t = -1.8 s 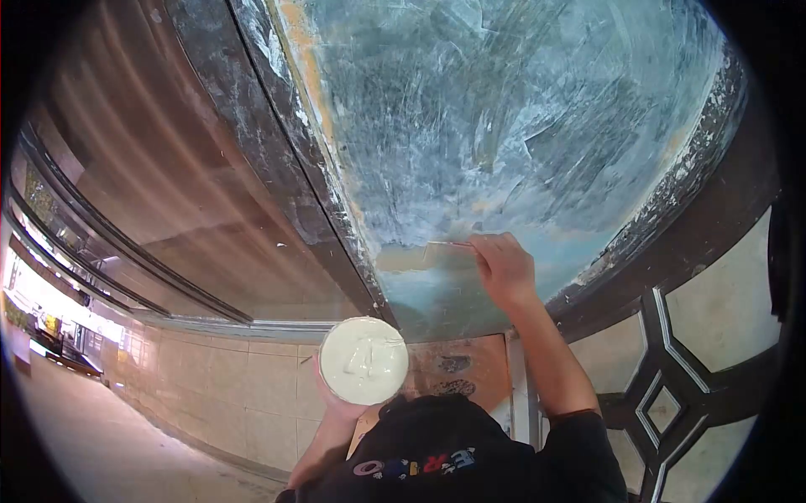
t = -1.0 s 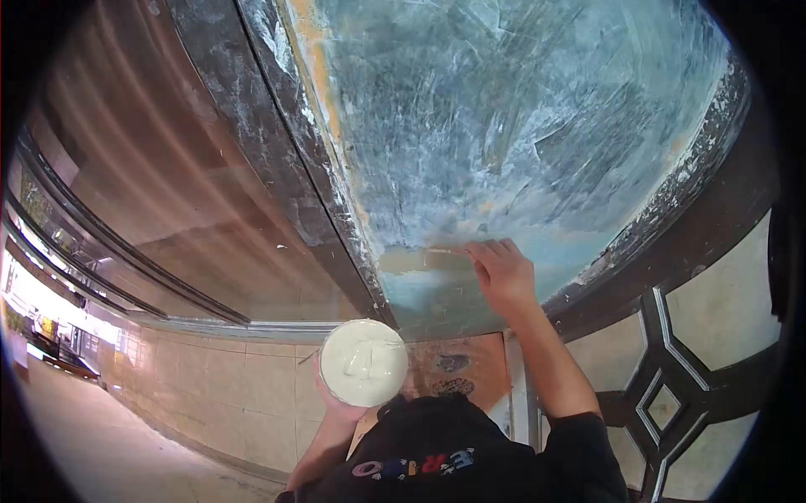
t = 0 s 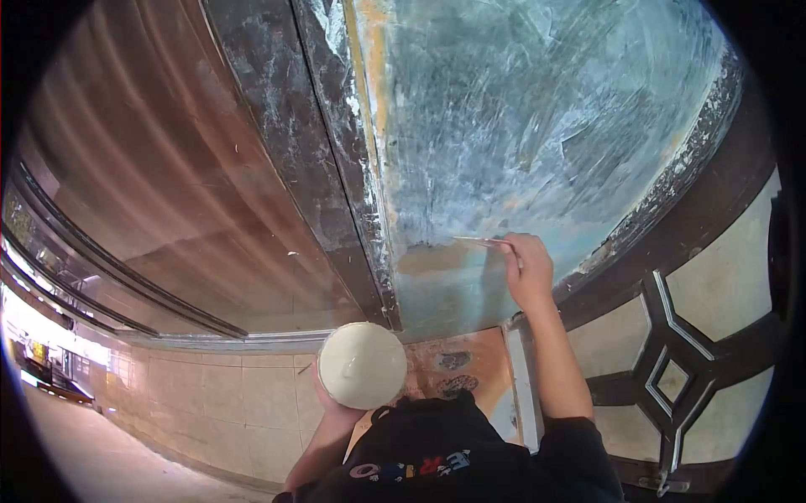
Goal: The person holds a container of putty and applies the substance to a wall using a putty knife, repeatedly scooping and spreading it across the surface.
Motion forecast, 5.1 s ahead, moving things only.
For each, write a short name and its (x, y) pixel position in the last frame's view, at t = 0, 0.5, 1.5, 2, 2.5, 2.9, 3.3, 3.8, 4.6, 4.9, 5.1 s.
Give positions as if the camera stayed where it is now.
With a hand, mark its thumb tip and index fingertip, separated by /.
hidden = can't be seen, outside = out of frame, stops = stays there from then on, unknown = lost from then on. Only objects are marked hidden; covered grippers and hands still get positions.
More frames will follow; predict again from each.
round putty container: (363, 366) (354, 367) (346, 372) (353, 370) (351, 374) (346, 372) (352, 374) (354, 374) (386, 369) (423, 371) (434, 369)
red putty knife: (484, 240) (477, 243) (464, 244) (467, 240) (444, 245) (428, 258) (424, 292) (443, 277) (446, 275) (496, 234) (479, 270)
left hand: (314, 358)/(347, 335) (316, 364)/(343, 339) (362, 401)/(318, 355) (334, 390)/(339, 345) (342, 390)/(326, 350) (351, 396)/(327, 351) (370, 401)/(317, 357) (330, 388)/(342, 345) (339, 390)/(381, 348) (378, 381)/(415, 340) (406, 379)/(420, 342)
right hand: (506, 244)/(503, 239) (498, 245)/(494, 240) (489, 253)/(485, 242) (492, 244)/(490, 237) (464, 250)/(462, 247) (444, 263)/(445, 260) (438, 291)/(442, 289) (458, 280)/(463, 277) (461, 276)/(464, 273) (515, 239)/(517, 235) (492, 270)/(494, 266)

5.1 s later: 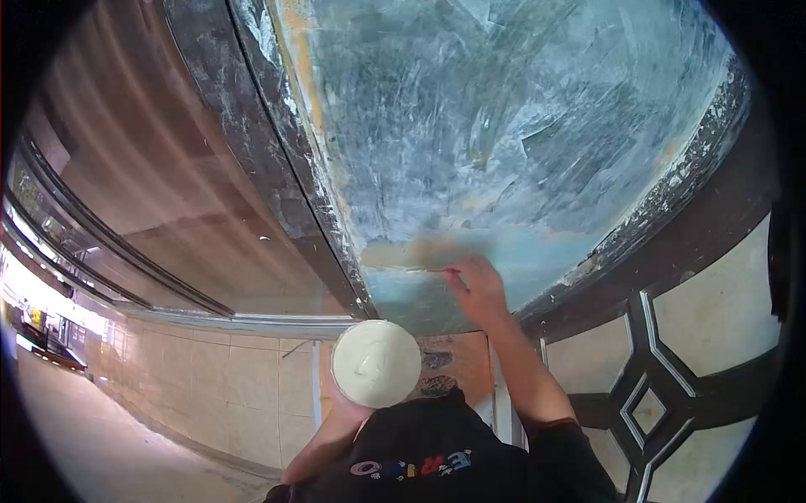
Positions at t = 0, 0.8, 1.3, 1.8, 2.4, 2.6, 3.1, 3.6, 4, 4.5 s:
round putty container: (377, 363) (377, 368) (368, 363) (361, 360) (378, 346) (386, 352) (381, 356) (350, 352) (341, 354) (342, 356)
red putty knife: (437, 270) (427, 255) (424, 259) (460, 255) (436, 308) (431, 307) (419, 294) (432, 305) (425, 276) (434, 248)
left hand: (345, 369)/(368, 335) (325, 361)/(361, 336) (321, 352)/(357, 330) (311, 353)/(347, 327) (326, 338)/(364, 314) (334, 339)/(374, 318) (328, 343)/(370, 321) (362, 377)/(330, 324) (342, 387)/(320, 328) (334, 390)/(320, 326)
right hand: (451, 272)/(454, 267) (441, 255)/(449, 255) (440, 263)/(447, 262) (480, 252)/(477, 255) (436, 289)/(430, 269) (430, 286)/(423, 267) (432, 281)/(428, 266) (445, 294)/(444, 287) (440, 273)/(440, 269) (452, 252)/(452, 250)

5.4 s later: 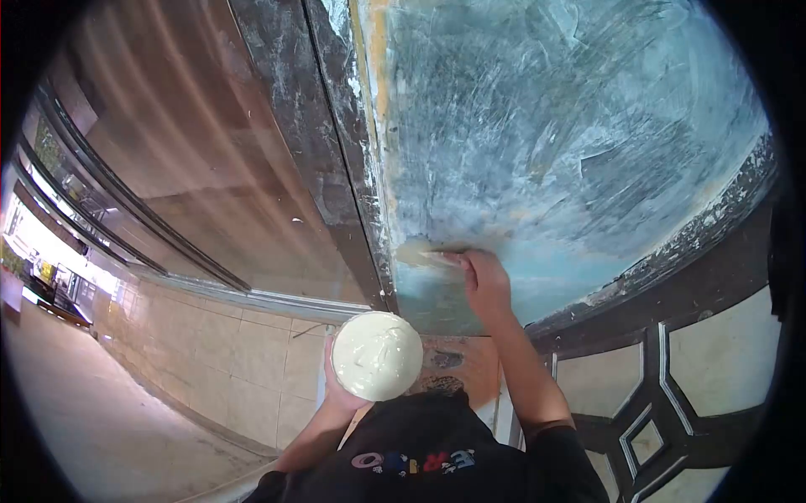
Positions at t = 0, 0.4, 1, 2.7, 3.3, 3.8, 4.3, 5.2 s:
round putty container: (377, 356) (360, 361) (348, 352) (463, 391) (421, 376) (390, 376) (377, 376) (388, 377)
red putty knife: (447, 258) (436, 267) (480, 255) (530, 314) (470, 373) (400, 384) (395, 382) (410, 377)
left hand: (351, 383)/(360, 327) (316, 360)/(342, 329) (307, 322)/(350, 315) (420, 428)/(447, 367) (367, 359)/(415, 339) (338, 358)/(386, 340) (326, 355)/(373, 340) (331, 353)/(379, 336)
right hand: (466, 264)/(467, 259) (455, 271)/(454, 264) (495, 261)/(494, 259) (548, 310)/(548, 298) (482, 363)/(472, 334) (403, 369)/(393, 338) (399, 373)/(382, 348) (414, 356)/(394, 332)

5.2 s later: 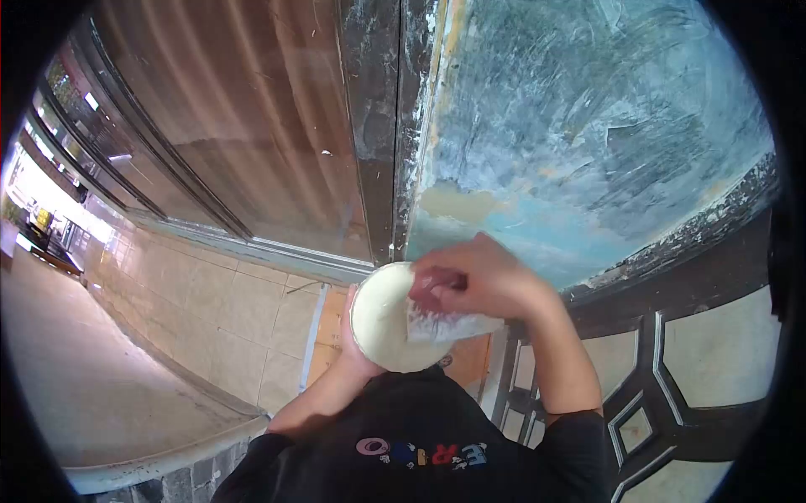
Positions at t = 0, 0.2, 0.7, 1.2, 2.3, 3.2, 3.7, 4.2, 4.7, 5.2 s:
round putty container: (404, 317) (407, 315) (414, 315) (402, 305) (390, 296) (405, 296) (427, 295) (449, 296) (433, 303) (411, 301)
red putty knife: (440, 306) (450, 270) (429, 285) (447, 271) (459, 275) (480, 286) (500, 282) (525, 275) (510, 232) (513, 221)
left hand: (348, 286)/(400, 273) (351, 286)/(403, 273) (357, 287)/(411, 270) (340, 281)/(394, 265) (338, 277)/(383, 258) (351, 282)/(393, 260) (377, 283)/(418, 261) (398, 285)/(437, 263) (383, 303)/(420, 273) (357, 297)/(399, 268)
right hand: (447, 283)/(428, 257) (443, 272)/(428, 245) (430, 268)/(429, 241) (459, 249)/(458, 220) (489, 282)/(476, 267) (496, 309)/(493, 295) (515, 301)/(514, 289) (532, 296)/(532, 284) (524, 241)/(523, 236) (527, 230)/(526, 224)

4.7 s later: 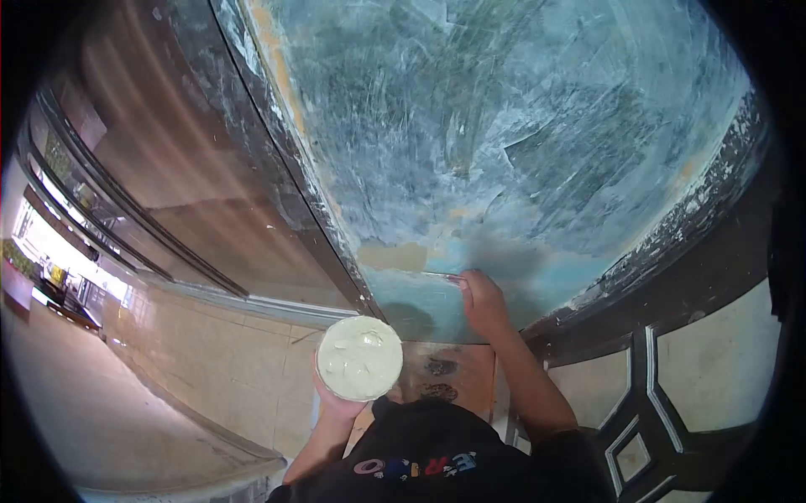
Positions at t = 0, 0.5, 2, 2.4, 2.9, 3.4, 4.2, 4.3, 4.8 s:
round putty container: (360, 358) (338, 358) (339, 367) (337, 370) (316, 374) (310, 374) (330, 385) (334, 387) (346, 391)
red putty knife: (447, 277) (445, 266) (423, 264) (414, 264) (389, 269) (404, 270) (438, 265) (456, 245) (470, 250)
left hand: (312, 361)/(346, 332) (289, 357)/(325, 329) (293, 362)/(329, 337) (290, 359)/(327, 339) (271, 363)/(310, 344) (266, 360)/(305, 342) (282, 372)/(322, 353) (285, 374)/(324, 354) unknown
right hand: (463, 283)/(463, 278) (460, 273)/(460, 266) (438, 271)/(438, 266) (431, 271)/(430, 263) (412, 269)/(409, 261) (424, 272)/(419, 268) (455, 266)/(457, 260) (469, 251)/(470, 245) (485, 259)/(484, 254)

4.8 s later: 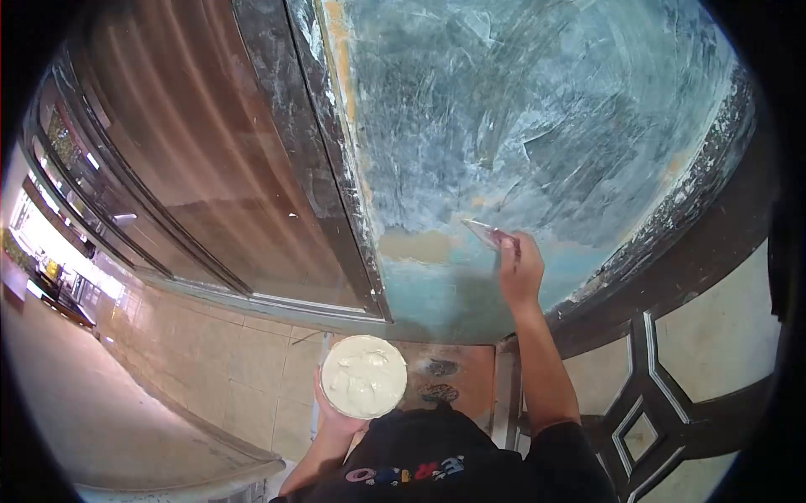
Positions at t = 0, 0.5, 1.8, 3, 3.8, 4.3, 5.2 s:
round putty container: (369, 374) (380, 377) (345, 342) (372, 340) (385, 365) (396, 356) (374, 364)
red putty knife: (489, 235) (464, 245) (381, 307) (445, 320) (470, 276) (478, 274) (461, 281)
right hand: (502, 243)/(500, 240) (476, 254)/(474, 249) (385, 294)/(384, 271) (464, 322)/(465, 318) (473, 275)/(477, 280) (480, 274)/(484, 275) (465, 275)/(472, 280)

